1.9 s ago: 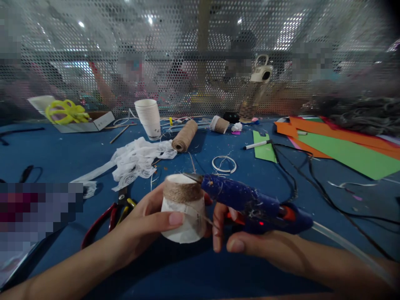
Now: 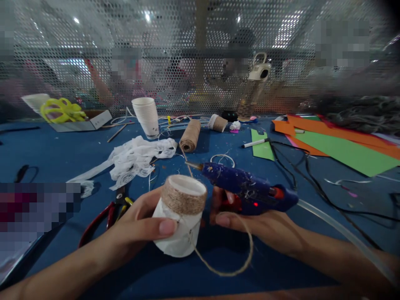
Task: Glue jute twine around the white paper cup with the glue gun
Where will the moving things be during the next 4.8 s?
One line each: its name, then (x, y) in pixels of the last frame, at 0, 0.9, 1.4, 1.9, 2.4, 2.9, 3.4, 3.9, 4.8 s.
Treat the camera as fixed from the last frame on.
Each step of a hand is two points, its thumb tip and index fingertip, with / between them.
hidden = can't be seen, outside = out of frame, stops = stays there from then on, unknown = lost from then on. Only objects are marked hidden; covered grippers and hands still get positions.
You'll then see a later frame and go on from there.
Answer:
white paper cup with twine band: (180, 215) (186, 240) (157, 187) (176, 192) (169, 184) stops
blue hot glue gun: (248, 190) (246, 185) (261, 195) (257, 202) (257, 202) (255, 205) (255, 208) (255, 208) (257, 215)
loose strand of jute twine: (241, 265) (239, 242) (198, 196) (203, 192) (198, 203) stops
left hand: (176, 228)/(199, 197) (177, 289)/(210, 219) (157, 199)/(169, 163) (174, 186)/(187, 178) (179, 187)/(174, 165) (181, 192)/(173, 166) (182, 193)/(174, 168) (183, 195)/(174, 167) (185, 195)/(174, 169)
right hand: (213, 216)/(213, 213) (223, 197)/(213, 195) (245, 214)/(229, 203) (232, 215)/(236, 208) (223, 208)/(243, 213) (223, 208)/(243, 216) (229, 214)/(245, 219) (230, 212)/(245, 217) (232, 216)/(247, 221)

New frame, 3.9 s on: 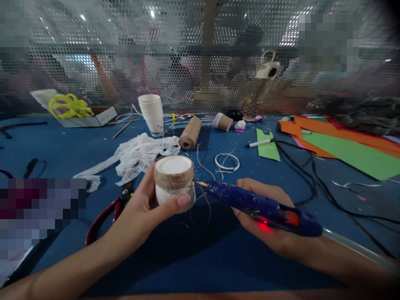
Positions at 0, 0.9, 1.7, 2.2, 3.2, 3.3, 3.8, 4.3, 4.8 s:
white paper cup with twine band: (174, 183) (175, 183) (174, 183) (176, 185) (175, 187) (174, 187) (176, 186) (174, 184) (184, 191)
blue hot glue gun: (261, 208) (264, 215) (263, 214) (264, 216) (264, 208) (263, 208) (262, 206) (258, 197) (256, 174)
loose strand of jute twine: (204, 202) (204, 203) (205, 203) (206, 204) (206, 202) (207, 201) (207, 200) (206, 199) (214, 189)
left hand: (189, 193)/(179, 164) (191, 192)/(179, 166) (190, 191)/(178, 166) (188, 191)/(181, 166) (185, 185)/(182, 163) (185, 185)/(181, 163) (183, 182)/(182, 162) (178, 179)/(176, 156) (191, 189)/(190, 170)
right hand: (235, 210)/(251, 216) (237, 215)/(253, 221) (237, 214)/(251, 220) (237, 215)/(253, 221) (237, 210)/(255, 216) (237, 209)/(254, 215) (237, 211)/(255, 215) (234, 205)/(248, 210) (223, 190)/(239, 191)

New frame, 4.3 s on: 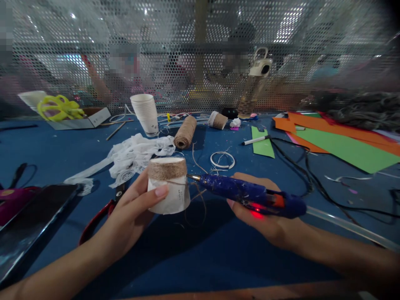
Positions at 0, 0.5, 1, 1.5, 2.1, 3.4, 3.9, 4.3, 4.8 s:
white paper cup with twine band: (168, 185) (178, 192) (183, 195) (181, 194) (179, 192) (177, 194) (179, 196) (180, 198) (182, 200)
blue hot glue gun: (251, 195) (249, 172) (240, 175) (237, 177) (239, 177) (242, 173) (238, 174) stops
loose strand of jute twine: (201, 198) (207, 188) (207, 191) (205, 193) (204, 200) (205, 192) (204, 193) (205, 195) (206, 196)
left hand: (171, 180)/(170, 157) (184, 190)/(184, 170) (194, 194)/(190, 177) (192, 193)/(188, 176) (189, 190)/(186, 175) (189, 195)/(185, 178) (189, 198)/(185, 180) (189, 200)/(186, 179) (190, 205)/(188, 183)
right hand: (228, 204)/(242, 207) (217, 189)/(233, 189) (208, 196)/(228, 191) (206, 203)/(216, 190) (206, 200)/(224, 193) (210, 189)/(222, 195) (211, 194)/(221, 196) (211, 195)/(222, 195) (208, 195)/(220, 198)

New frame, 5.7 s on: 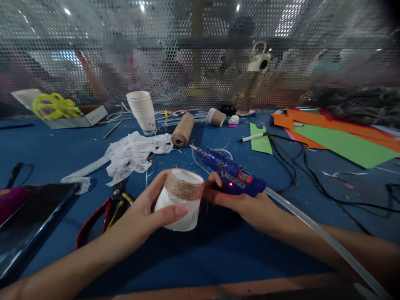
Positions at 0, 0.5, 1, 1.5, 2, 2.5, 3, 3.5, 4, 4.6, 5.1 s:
white paper cup with twine band: (180, 199) (183, 192) (183, 193) (168, 178) (152, 170) (160, 177) (162, 178) stops
blue hot glue gun: (231, 172) (235, 171) (237, 175) (246, 188) (256, 183) (242, 165) (249, 181) (251, 183) (252, 187) (253, 188) (255, 194)
loose strand of jute twine: (205, 195) (206, 193) (205, 196) (198, 188) (190, 183) (194, 194) (193, 196) (195, 197) stops
left hand: (189, 202)/(188, 180) (188, 190)/(188, 172) (195, 204)/(190, 177) (180, 184)/(172, 161) (162, 175)/(157, 148) (161, 176)/(164, 152) (164, 177)/(170, 156) (166, 184)/(169, 158) stops
right hand: (202, 194)/(219, 192) (206, 190)/(217, 192) (202, 196)/(220, 191) (206, 205)/(225, 203) (219, 196)/(218, 192) (221, 177)/(232, 202) (220, 192)/(227, 212) (221, 192)/(240, 215) (223, 194)/(238, 210) (227, 194)/(239, 206) (226, 199)/(240, 209)

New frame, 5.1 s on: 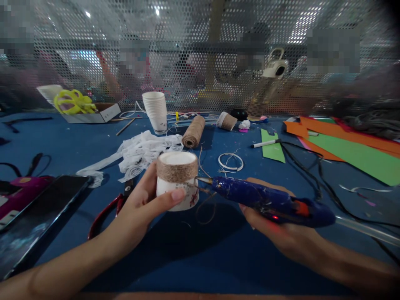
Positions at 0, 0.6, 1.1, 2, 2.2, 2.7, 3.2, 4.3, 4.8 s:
white paper cup with twine band: (177, 180) (179, 179) (180, 178) (179, 182) (178, 183) (176, 183) (177, 183) (177, 182) (186, 187)
blue hot glue gun: (270, 202) (272, 210) (272, 211) (274, 211) (274, 211) (275, 210) (276, 208) (273, 201) (258, 187)
left hand: (183, 184)/(180, 157) (187, 185)/(184, 160) (189, 186)/(182, 160) (186, 191)/(186, 165) (186, 191)/(186, 165) (185, 191)/(186, 167) (183, 191)/(185, 167) (186, 190)/(186, 167) (199, 195)/(194, 172)
right hand: (238, 205)/(254, 216) (242, 209)/(259, 220) (242, 210)/(259, 220) (244, 209)/(264, 221) (245, 209)/(266, 220) (244, 207)/(259, 220) (243, 206)/(258, 219) (241, 201)/(255, 213) (217, 205)/(237, 203)

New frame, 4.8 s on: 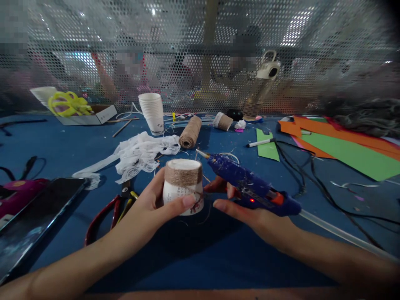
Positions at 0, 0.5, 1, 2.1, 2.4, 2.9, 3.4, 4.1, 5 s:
white paper cup with twine band: (183, 187) (184, 186) (185, 187) (185, 191) (187, 193) (189, 196) (190, 199) stops
blue hot glue gun: (252, 185) (254, 195) (256, 199) (257, 178) (252, 177) (250, 178) (249, 178) (246, 179) (245, 180)
loose strand of jute twine: (208, 205) (209, 200) (209, 197) (213, 193) (212, 196) stops
left hand: (196, 194)/(191, 172) (196, 193)/(191, 174) (197, 192)/(193, 174) (200, 198)/(191, 175) (201, 203)/(192, 176) (206, 208)/(193, 180) (207, 210)/(196, 182) (202, 209)/(197, 182) (203, 207)/(196, 179)
right hand: (213, 204)/(232, 201) (213, 208)/(217, 195) (212, 211)/(220, 199) (219, 193)/(236, 200) (216, 193)/(230, 201) (216, 196)/(230, 199) (215, 195)/(229, 198) (214, 199)/(232, 200) (211, 199)/(234, 203)

